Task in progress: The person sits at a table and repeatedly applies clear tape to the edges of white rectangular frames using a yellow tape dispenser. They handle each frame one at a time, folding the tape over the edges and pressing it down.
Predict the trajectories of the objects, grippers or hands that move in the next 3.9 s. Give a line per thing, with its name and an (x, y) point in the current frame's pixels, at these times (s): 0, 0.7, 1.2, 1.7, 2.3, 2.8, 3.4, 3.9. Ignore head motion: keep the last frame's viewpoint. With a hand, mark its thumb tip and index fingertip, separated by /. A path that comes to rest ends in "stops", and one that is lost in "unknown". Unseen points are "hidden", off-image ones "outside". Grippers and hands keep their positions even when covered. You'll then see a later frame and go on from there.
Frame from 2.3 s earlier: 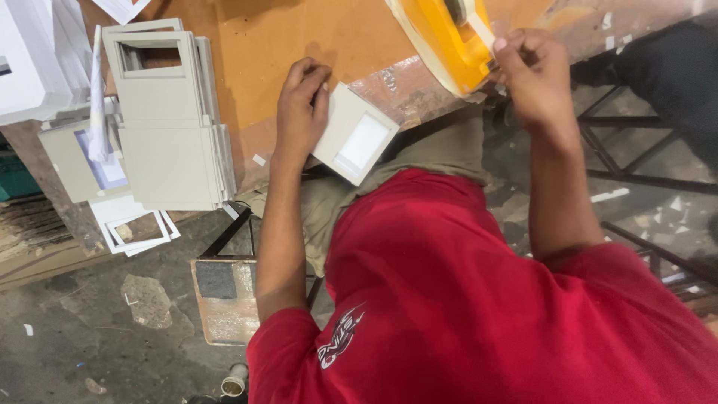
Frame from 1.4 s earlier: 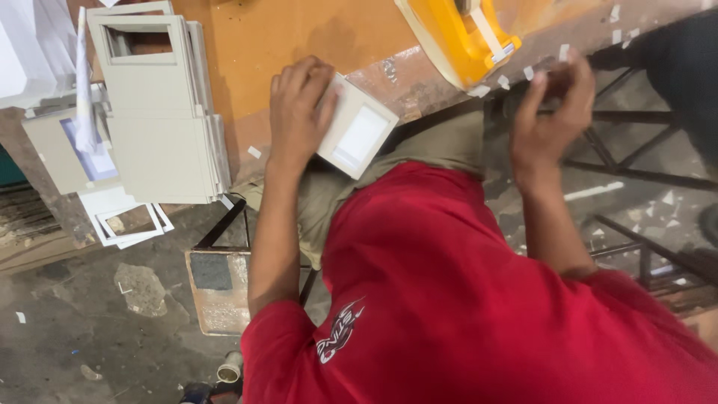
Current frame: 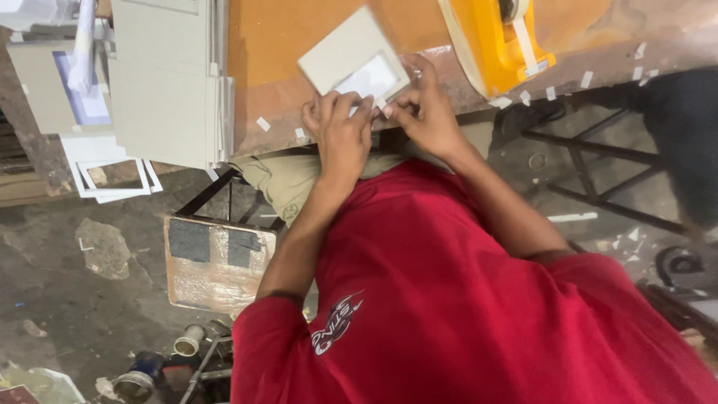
folded grey cardboard window frame: (353, 62) (350, 59) (347, 61) (346, 61) (351, 59) (356, 64) (363, 88) (372, 104)
left hand: (373, 115)/(370, 100) (374, 112)/(369, 95) (368, 103)/(369, 96) (365, 113)/(353, 67) (363, 110)/(342, 21) (380, 117)/(330, 33) (384, 140)/(329, 58) (386, 158)/(346, 70)
right hand: (387, 108)/(408, 54) (380, 95)/(404, 60) (384, 100)/(402, 59) (384, 101)/(400, 61) (383, 94)/(402, 65) (391, 116)/(391, 106) (396, 136)/(397, 124) (411, 106)/(422, 96)

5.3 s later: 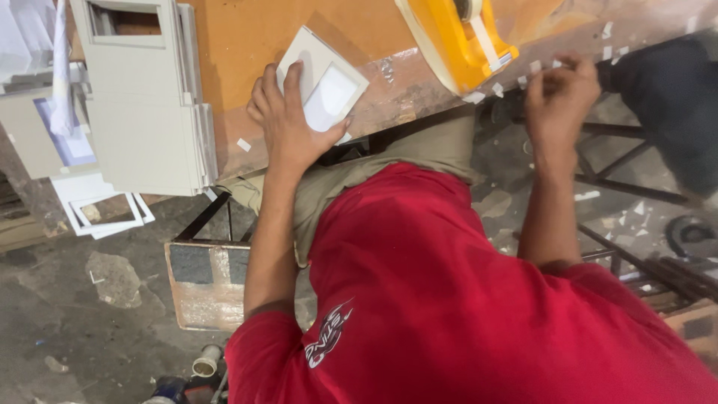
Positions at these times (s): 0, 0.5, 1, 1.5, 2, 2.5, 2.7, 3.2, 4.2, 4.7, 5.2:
folded grey cardboard window frame: (319, 82) (318, 83) (322, 81) (306, 68) (292, 63) stops
short strip of tape: hidden (526, 14) (544, 52) (565, 86) (360, 48) (348, 41) (350, 46) (344, 52) (367, 56) stops
left hand: (344, 123)/(295, 64) (344, 124)/(296, 64) (345, 125)/(300, 65) (258, 108)/(284, 63) (330, 99)/(322, 92) (322, 102)/(316, 90) (322, 101)/(314, 88) (321, 101)/(314, 87) (322, 98)/(315, 90) stops
right hand: (537, 75)/(538, 75) (492, 56)/(543, 5) (494, 81)/(538, 49) (522, 90)/(563, 80) (346, 91)/(359, 47) (334, 82)/(348, 37) (333, 83)/(350, 41) (326, 81)/(343, 49) (337, 86)/(358, 57) (330, 81)/(354, 55) (332, 80)/(357, 53)

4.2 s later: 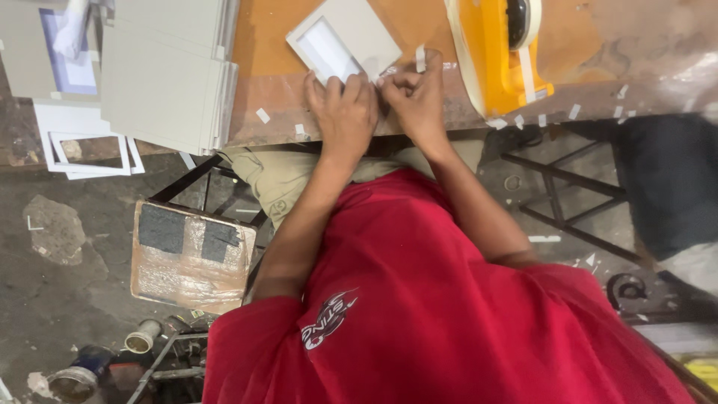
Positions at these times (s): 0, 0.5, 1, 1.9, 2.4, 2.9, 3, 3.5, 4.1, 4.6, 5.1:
folded grey cardboard window frame: (343, 43) (345, 43) (346, 43) (349, 36) (354, 46) (392, 109) (398, 111) (356, 61) (363, 48) stops
short strip of tape: (421, 58) (419, 56) (416, 56) (415, 56) (446, 68) (465, 72) (457, 49) (418, 79) (384, 98) (371, 91) (367, 84)
left hand: (370, 88)/(365, 79) (371, 87)/(364, 77) (372, 89)/(368, 81) (373, 85)/outside (383, 100)/(320, 26) (402, 164)/(357, 55) (394, 173)/(363, 64) (298, 56)/(338, 16) (367, 105)/(342, 7) (365, 106)/(345, 16) (364, 103)/(342, 15)
right hand: (384, 80)/(412, 58) (379, 74)/(409, 54) (381, 74)/(411, 53) (376, 73)/(413, 57) (394, 89)/(435, 68) (410, 89)/(454, 71) (428, 65)/(454, 42) (397, 101)/(417, 77) (386, 108)/(400, 68) (374, 88)/(408, 47) (368, 80)/(407, 44)

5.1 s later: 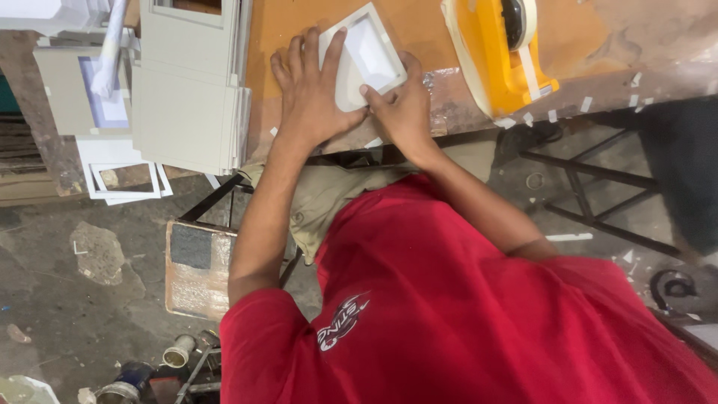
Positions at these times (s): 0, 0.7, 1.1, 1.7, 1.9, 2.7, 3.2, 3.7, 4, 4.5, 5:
folded grey cardboard window frame: (359, 58) (360, 60) (360, 59) (368, 72) (380, 81) (417, 102) (316, 75) (327, 74) stops
short strip of tape: (367, 93) (369, 98) (369, 99) (379, 125) (389, 140) (424, 156) hidden hidden hidden hidden hidden
left hand: (365, 111)/(338, 31) (366, 110)/(346, 39) (370, 104)/(338, 42) (376, 132)/(334, 60) (396, 146)/(340, 86) (427, 170)/(361, 78) (328, 93)/(274, 82) (321, 104)/(280, 88) (320, 109)/(284, 92) (324, 114)/(292, 93) (328, 114)/(297, 91)
right hand: (368, 89)/(402, 52) (375, 103)/(404, 60) (374, 102)/(391, 72) (395, 128)/(432, 75) (405, 140)/(451, 92) (426, 140)/(488, 107) (512, 75)/(523, 66) (532, 80)/(534, 80) (527, 85)/(530, 83) (534, 109)/(561, 94) (529, 111)/(535, 98)

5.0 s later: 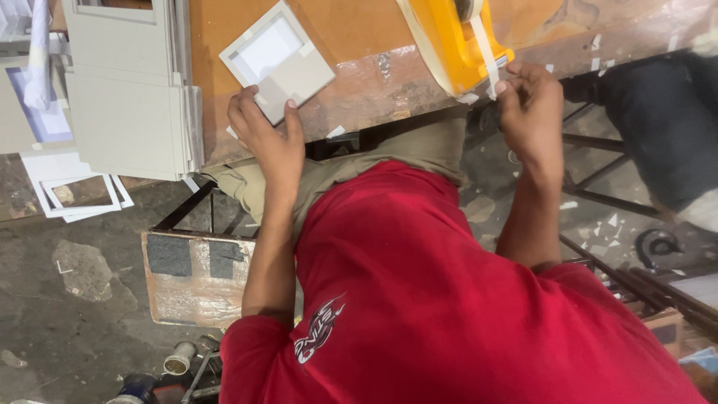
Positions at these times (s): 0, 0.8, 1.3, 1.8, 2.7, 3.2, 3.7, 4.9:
folded grey cardboard window frame: (277, 62) (278, 65) (279, 65) (270, 58) (312, 53) (314, 52) (318, 55) (369, 123)
long strip of tape: hidden hidden (528, 44) (542, 48) (353, 43) (361, 32) (359, 29) (390, 42)
left hand: (290, 107)/(253, 85) (292, 104)/(255, 85) (291, 105)/(258, 86) (296, 105)/(270, 88) (328, 102)/(290, 34) (328, 99)/(286, 30) (334, 94)/(287, 31) (353, 192)/(324, 99)
right hand: (502, 83)/(507, 67) (496, 56)/(501, 52) (499, 71)/(493, 83) (509, 87)/(510, 90) (348, 95)/(371, 19) (347, 94)/(394, 27) (345, 91)/(394, 25) (374, 94)/(417, 28)

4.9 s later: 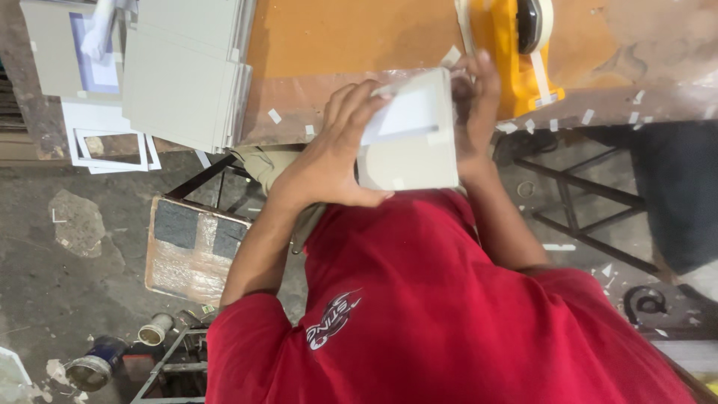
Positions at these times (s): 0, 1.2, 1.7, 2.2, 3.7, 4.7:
folded grey cardboard window frame: (407, 130) (355, 74) (353, 15) outside hidden hidden
unfolded grey and white cardboard sheet with window: (183, 54) (183, 54) (183, 54) (175, 48) (326, 65) (329, 87)
long strip of tape: (451, 56) (432, 68) (430, 74) (445, 67) (411, 47) (421, 62)
left hand: (383, 192)/(383, 95) (323, 78)/(315, 79) unknown
right hand: (422, 103)/(481, 48) (435, 89)/(465, 49) (429, 88)/(458, 53) (431, 87)/(454, 54) (393, 96)/(414, 41) (409, 108)/(435, 55)

